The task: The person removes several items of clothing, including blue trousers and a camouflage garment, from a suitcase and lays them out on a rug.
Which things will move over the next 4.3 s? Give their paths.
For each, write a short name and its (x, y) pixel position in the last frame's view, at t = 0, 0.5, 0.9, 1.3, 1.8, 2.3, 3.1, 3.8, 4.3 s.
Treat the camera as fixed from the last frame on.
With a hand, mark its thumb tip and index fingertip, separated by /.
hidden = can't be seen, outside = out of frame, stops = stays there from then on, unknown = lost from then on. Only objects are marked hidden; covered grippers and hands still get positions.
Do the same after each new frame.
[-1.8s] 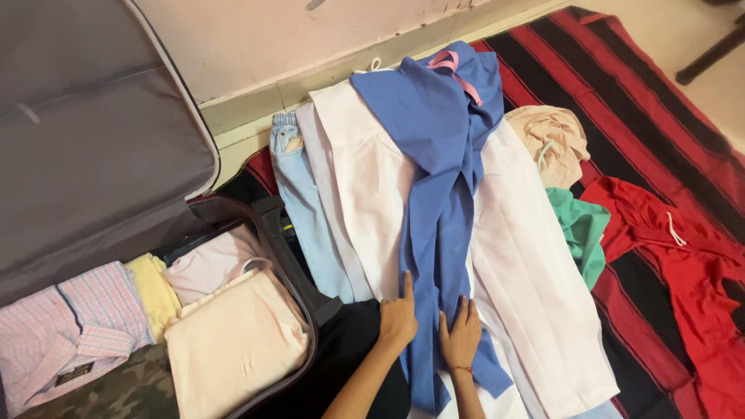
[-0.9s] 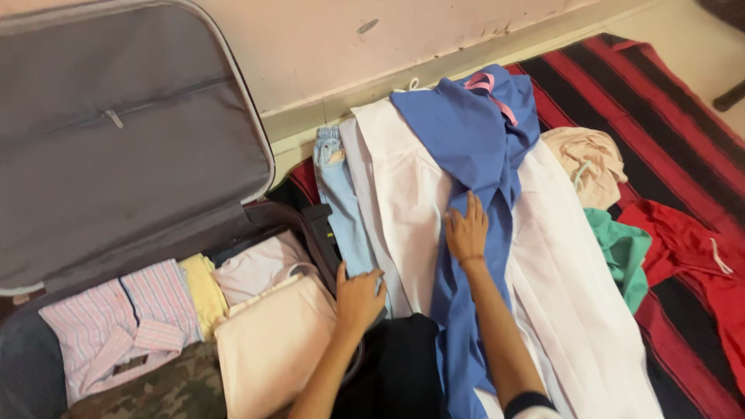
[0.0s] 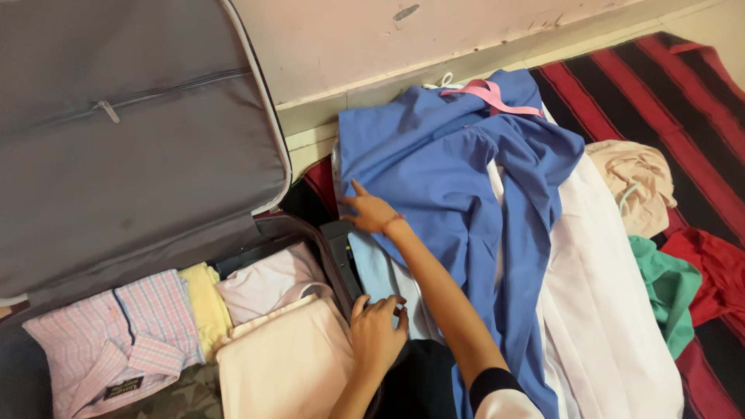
blue trousers with pink drawstring: (471, 215) (471, 241) (466, 243) (468, 251) (485, 281) (475, 281) (479, 272) (472, 281) (478, 275)
left hand: (402, 309)/(401, 304) (397, 311)/(396, 306) (427, 329)/(422, 314) (465, 400)/(455, 378) outside/(493, 406) outside (467, 404)/(471, 377) outside/(438, 395) (448, 417)/(447, 393)
right hand: (347, 215)/(341, 194) (486, 362)/(499, 343) outside (493, 392)/(490, 395) outside outside (537, 377)/(554, 372) (521, 382)/(527, 379) (682, 378)/(678, 382)

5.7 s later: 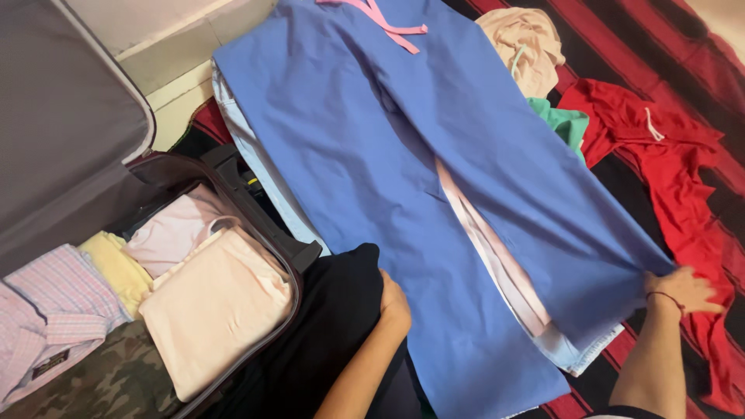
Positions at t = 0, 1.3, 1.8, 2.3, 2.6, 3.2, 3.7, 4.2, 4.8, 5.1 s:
blue trousers with pink drawstring: (436, 175) (430, 192) (429, 189) (413, 176) (415, 178) (417, 182) (419, 183) (426, 191) (421, 183) (419, 185)
left hand: (397, 310)/(392, 295) (402, 304)/(397, 292) (393, 300)/(388, 297) (381, 299)/(385, 283) (382, 296)/(387, 281) (436, 414)/(451, 370) (456, 384)/(471, 370) outside (279, 252)/(260, 223) (280, 254)/(263, 225)
right hand: (641, 267)/(695, 265) (557, 289)/(566, 287) (613, 315)/(636, 322) (556, 297)/(584, 294) (619, 316)/(628, 334) (536, 377)/(537, 381) (583, 332)/(569, 335) (524, 333)/(543, 317) (313, 240)/(320, 203) (292, 215)/(301, 181)

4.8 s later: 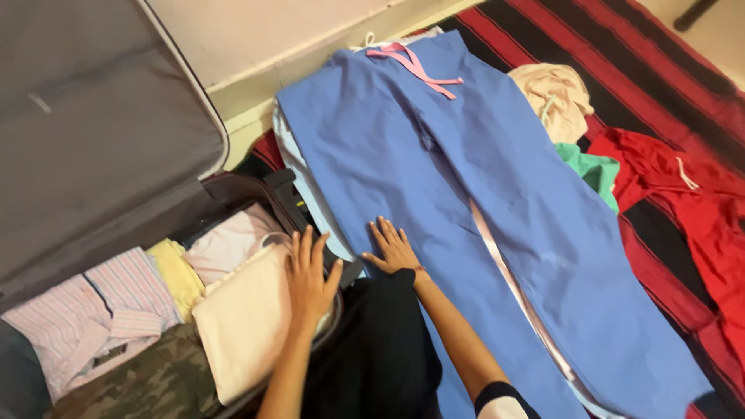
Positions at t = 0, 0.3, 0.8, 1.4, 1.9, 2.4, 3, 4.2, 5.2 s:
blue trousers with pink drawstring: (471, 209) (468, 211) (457, 202) (458, 206) (457, 205) (461, 204) (464, 200) (462, 194) (455, 210)
left hand: (342, 261)/(327, 233) (342, 263)/(330, 234) (347, 263)/(333, 234) (346, 265)/(332, 235) (345, 264)/(330, 235) (343, 267)/(330, 237) (344, 268)/(332, 240) (341, 282)/(331, 247) (343, 276)/(323, 242)
right hand: (363, 256)/(372, 221) (344, 230)/(355, 199) (347, 219)/(343, 199) (377, 279)/(379, 278) (391, 316)/(384, 321) (462, 266)/(478, 256) (407, 199)/(418, 182) (308, 186)/(314, 155) (331, 256)/(321, 230)

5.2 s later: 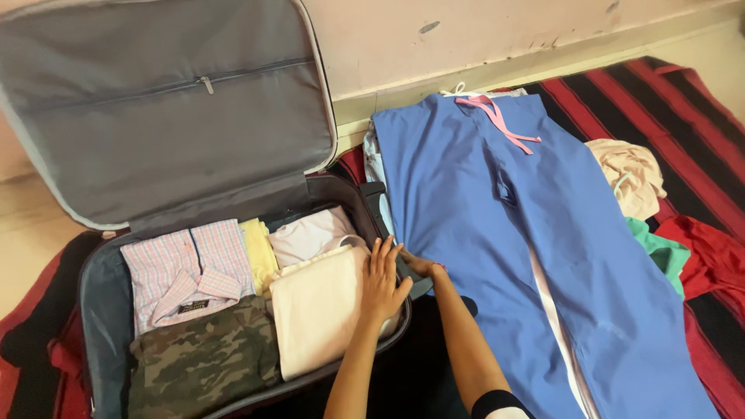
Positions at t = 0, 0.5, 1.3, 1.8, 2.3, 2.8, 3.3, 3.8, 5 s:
blue trousers with pink drawstring: (521, 244) (516, 252) (451, 260) stops
left hand: (409, 279)/(399, 243) (389, 280)/(375, 245) (286, 324)/(274, 298) (267, 317)/(262, 307) (265, 320)/(261, 308) (197, 333)/(177, 331) (207, 338)/(163, 337) (209, 335)/(166, 335) (209, 336)/(168, 333)
right hand: (391, 265)/(385, 240) (399, 259)/(397, 251) (421, 233)/(417, 229) (304, 270)/(299, 261) (302, 278)/(302, 272) (301, 274)/(304, 270) (298, 274)/(305, 261) (289, 285)/(304, 264) (331, 317)/(305, 300)

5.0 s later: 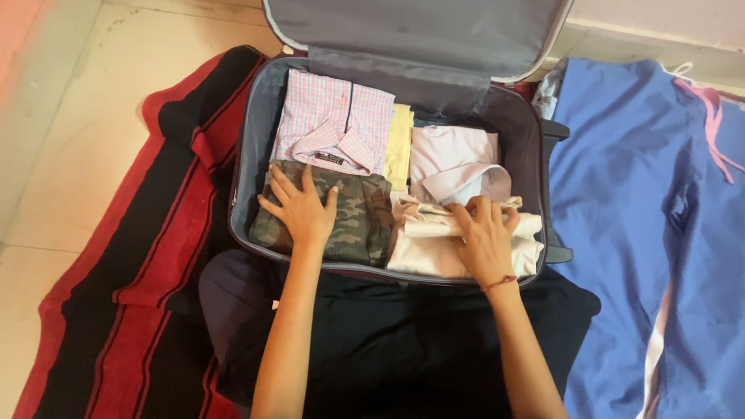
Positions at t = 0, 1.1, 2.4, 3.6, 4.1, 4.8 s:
folded cream cloth: (463, 236) (404, 147) (465, 150) stops
left hand: (336, 189)/(305, 166) (386, 191)/(364, 154) (317, 162)/(339, 162) (316, 200)/(271, 185) (347, 227)/(364, 218) (315, 190)/(272, 169)
right hand: (462, 234)/(450, 205) (440, 135)/(459, 124) (497, 138)/(515, 139) (471, 169)/(483, 147) (472, 168)/(483, 147) (435, 172)/(430, 158)

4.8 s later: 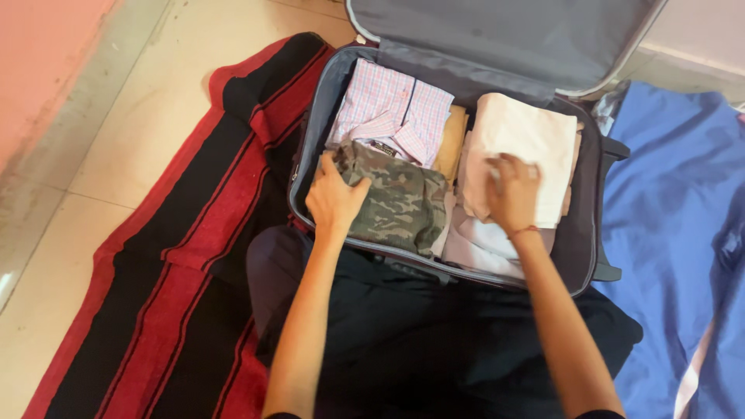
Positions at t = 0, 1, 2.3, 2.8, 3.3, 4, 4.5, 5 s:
camouflage garment: (387, 198) (384, 196) (431, 202) (407, 144) (416, 167) (400, 188) (411, 170) (412, 175)
left hand: (369, 178)/(331, 151) (370, 178)/(328, 199) (414, 220)/(382, 181) (422, 180)/(422, 177) (455, 234)/(451, 206) (344, 153)/(329, 155) (317, 138)/(339, 141) (339, 183)/(319, 156)
right hand: (491, 177)/(488, 162) (418, 190)/(418, 172) (538, 162)/(503, 166) (511, 160)/(475, 161) (479, 172)/(466, 161) (434, 194)/(438, 181) (461, 175)/(489, 154) (466, 177)/(492, 156)

